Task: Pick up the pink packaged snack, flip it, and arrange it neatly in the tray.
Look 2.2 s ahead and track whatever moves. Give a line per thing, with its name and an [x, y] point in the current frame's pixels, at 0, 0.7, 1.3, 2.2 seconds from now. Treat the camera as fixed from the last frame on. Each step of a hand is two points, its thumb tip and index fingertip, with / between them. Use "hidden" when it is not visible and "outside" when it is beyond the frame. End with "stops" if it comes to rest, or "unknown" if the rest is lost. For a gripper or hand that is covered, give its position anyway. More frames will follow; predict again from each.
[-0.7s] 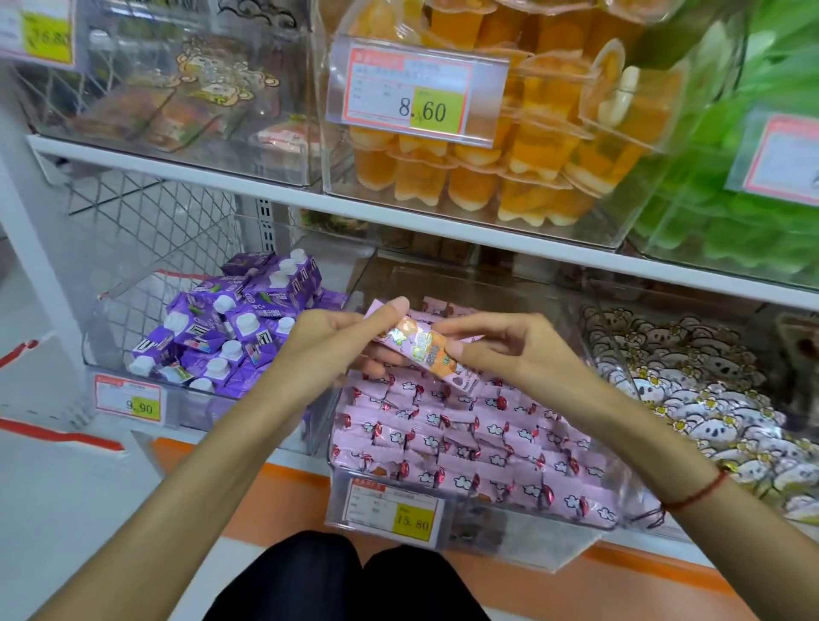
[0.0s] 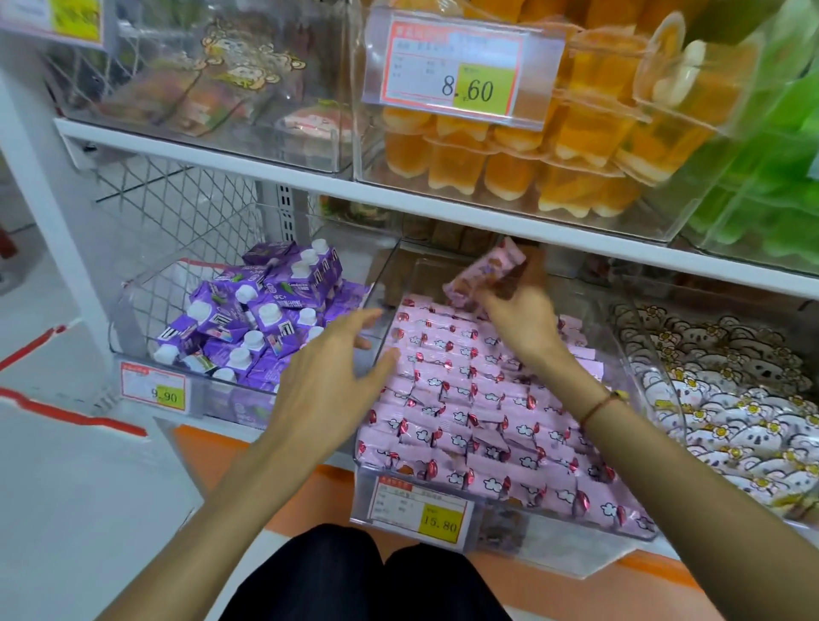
clear plastic tray of pink snacks: [493, 410] [493, 410] [500, 409] [505, 368]
left hand: [401, 344]/[385, 306] [386, 348]/[390, 337] [387, 348]/[381, 338] [397, 307]/[394, 324]
right hand: [473, 279]/[499, 257] [440, 299]/[427, 296] [630, 391]/[629, 391] [619, 363]/[627, 372]

